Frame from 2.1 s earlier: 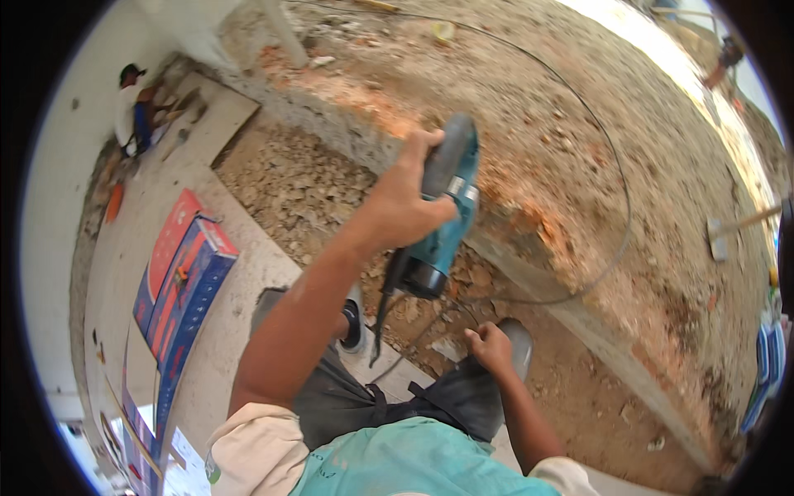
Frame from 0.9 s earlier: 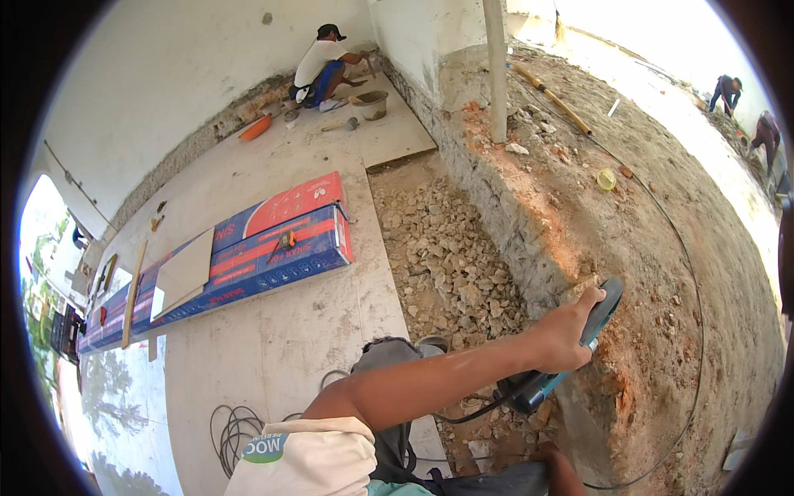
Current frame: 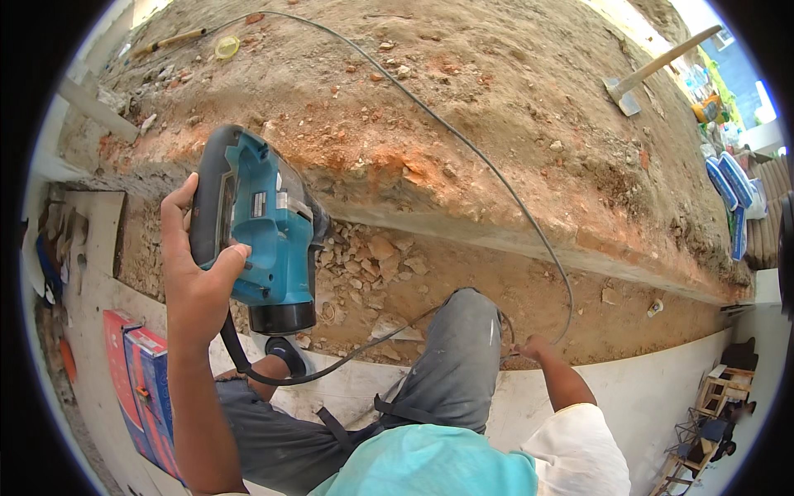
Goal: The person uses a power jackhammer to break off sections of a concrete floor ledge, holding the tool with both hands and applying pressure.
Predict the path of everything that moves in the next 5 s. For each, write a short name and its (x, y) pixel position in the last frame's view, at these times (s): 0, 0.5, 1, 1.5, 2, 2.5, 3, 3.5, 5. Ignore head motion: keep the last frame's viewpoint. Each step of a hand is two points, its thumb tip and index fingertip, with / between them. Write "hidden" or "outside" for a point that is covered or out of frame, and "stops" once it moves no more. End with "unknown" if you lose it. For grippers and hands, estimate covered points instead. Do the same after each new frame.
teal and black power jackhammer: (263, 229) (297, 235) (344, 264) (336, 299) (326, 331) (336, 320) (366, 287) (403, 279) (356, 308)
long black power cable: (509, 188) (315, 75) stops
left hand: (233, 249)/(202, 175) (315, 252)/(260, 182) (434, 274)/(341, 211) (241, 405)/(226, 409) (302, 470)/(297, 477) (298, 475)/(276, 471) (337, 267)/(341, 278) (378, 271)/(381, 277) (376, 265)/(374, 248)
right hand: (517, 351)/(529, 349) (487, 277)/(491, 260) (358, 235)/(354, 233) (321, 245)/(340, 236) (297, 319)/(313, 281) (310, 278)/(326, 261) (355, 268)/(370, 266) (399, 292)/(412, 285) (292, 427)/(338, 403)

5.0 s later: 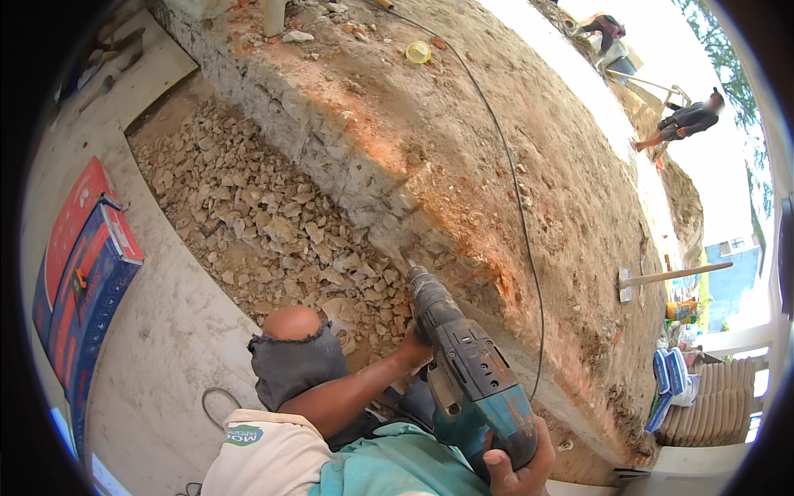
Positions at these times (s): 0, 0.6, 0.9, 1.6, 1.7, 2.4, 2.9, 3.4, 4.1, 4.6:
teal and black power jackhammer: (471, 372) (487, 347) (478, 324) (442, 355) (465, 369) (449, 347) (449, 334) (468, 316) (479, 279) (469, 372)
left hand: (454, 338)/(451, 323) (457, 324)/(452, 306) (451, 308)/(451, 296) (407, 316)/(406, 319) (431, 328)/(426, 329) (440, 308)/(450, 299) (441, 301)/(443, 291) (439, 291)/(442, 285) (442, 276)/(436, 281) (433, 327)/(426, 328)
right hand: (490, 450)/(507, 434) (519, 400)/(533, 375) (512, 341)/(526, 325) (483, 380)/(485, 377) (516, 396)/(513, 388) (417, 429)/(459, 403) (426, 409)/(465, 376) (474, 353)/(500, 330) (530, 237)/(529, 258) (525, 409)/(519, 395)

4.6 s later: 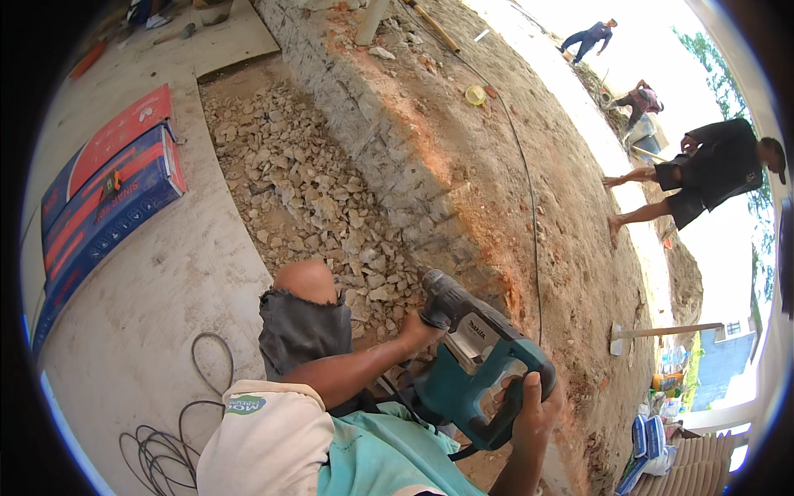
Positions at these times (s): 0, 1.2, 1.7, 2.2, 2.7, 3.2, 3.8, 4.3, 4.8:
teal and black power jackhammer: (478, 357) (469, 255) (468, 245) (473, 346) (454, 346) (431, 322) (457, 330) (456, 346) (448, 339)
left hand: (446, 322)/(439, 324) (459, 248)/(467, 246) (454, 245)/(456, 250) (439, 310)/(433, 311) (428, 303)/(426, 294) (410, 296)/(410, 290) (431, 310)/(423, 302) (415, 265)/(431, 289) (411, 262)/(427, 285)
right hand: (535, 370)/(527, 368) (448, 219)/(477, 214) (446, 184)/(463, 195) (516, 361)/(512, 362) (483, 372)/(486, 373) (448, 340)/(470, 337) (520, 336)/(506, 342) (502, 368)/(497, 362) (474, 372)/(478, 368)

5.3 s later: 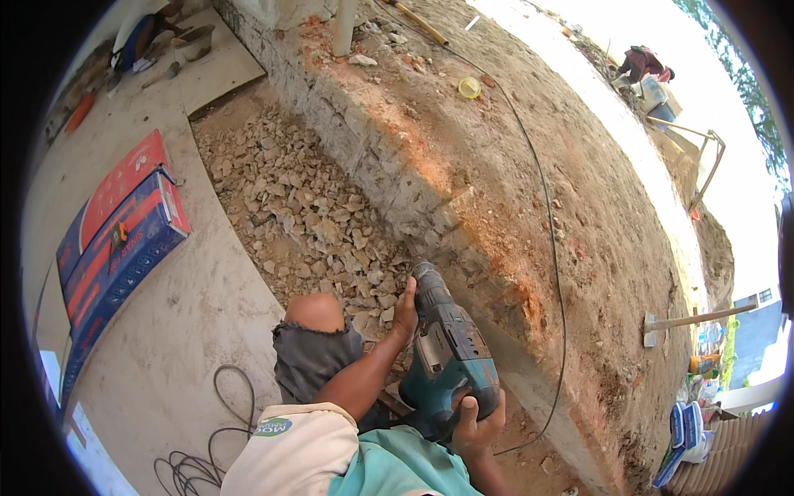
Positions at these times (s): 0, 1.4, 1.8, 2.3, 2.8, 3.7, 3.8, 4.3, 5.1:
teal and black power jackhammer: (449, 360) (467, 368) (439, 328) (435, 309) (466, 301) (462, 347) (464, 345) (467, 339) (450, 315)
left hand: (408, 278)/(424, 286) (423, 280)/(442, 302) (404, 265)/(437, 269) (400, 254)/(430, 257) (404, 243)/(433, 246) (411, 268)/(432, 292) (412, 262)/(438, 285) (421, 262)/(432, 290) (401, 248)/(416, 259)
right hand: (465, 397)/(473, 392) (500, 412)/(502, 400) (414, 376)/(447, 372) (405, 342)/(444, 333) (478, 303)/(494, 306) (491, 368)/(496, 371) (490, 373)/(498, 373) (499, 372)/(503, 370) (459, 332)/(469, 338)

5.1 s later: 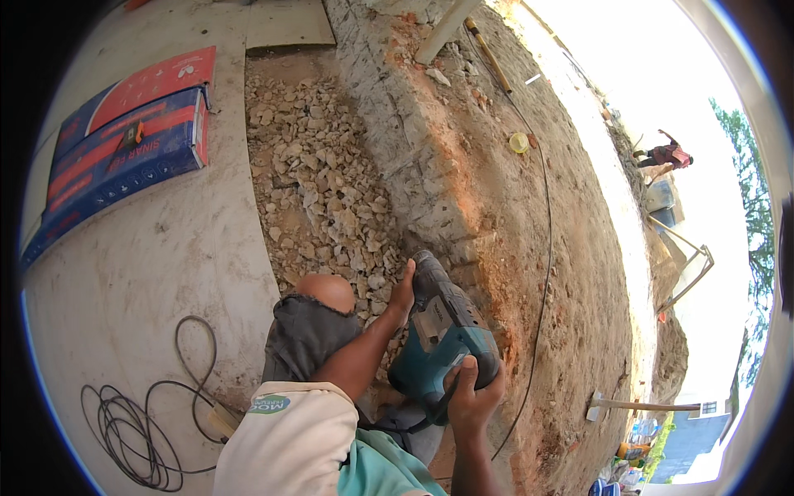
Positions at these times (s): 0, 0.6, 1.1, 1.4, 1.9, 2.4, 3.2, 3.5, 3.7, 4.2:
teal and black power jackhammer: (444, 337) (449, 374) (459, 397) (454, 388) (448, 374) (448, 390) (453, 394) (454, 393) (454, 388) (452, 382)
left hand: (410, 261)/(414, 275) (416, 290)/(417, 318) (436, 298)/(442, 320) (434, 288)/(441, 310) (428, 274)/(435, 301) (437, 282)/(430, 304) (438, 295)/(438, 319) (437, 292)/(438, 315) (434, 287)/(434, 309) (439, 289)/(425, 310)
right hand: (466, 356)/(468, 362) (492, 397)/(488, 395) (485, 461)/(485, 446) (475, 448)/(473, 440) (472, 429)/(472, 424) (496, 427)/(485, 418) (489, 446)/(482, 434) (494, 441)/(485, 431) (496, 432)/(488, 422) (499, 424)/(486, 412)

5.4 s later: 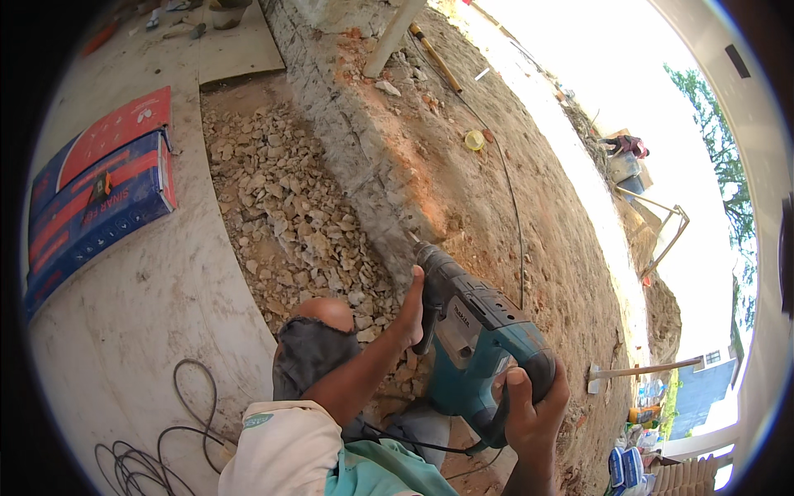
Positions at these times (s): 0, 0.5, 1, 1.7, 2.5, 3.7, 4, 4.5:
teal and black power jackhammer: (478, 347) (499, 292) (468, 293) (443, 349) (461, 404) (458, 385) (425, 371) (458, 398)
left hand: (416, 262)/(448, 280) (428, 238)/(466, 246) (408, 248)/(429, 263) (403, 273)/(412, 291) (440, 324)/(426, 330) (451, 320)/(424, 315) (403, 304)/(381, 318) (432, 311)/(422, 316)
right hand: (512, 368)/(521, 366) (542, 254)/(543, 267) (510, 256)/(509, 265) (495, 362)/(488, 360) (507, 452)/(494, 438) (508, 408)/(488, 406) (490, 385)/(475, 382) (498, 452)/(496, 432)

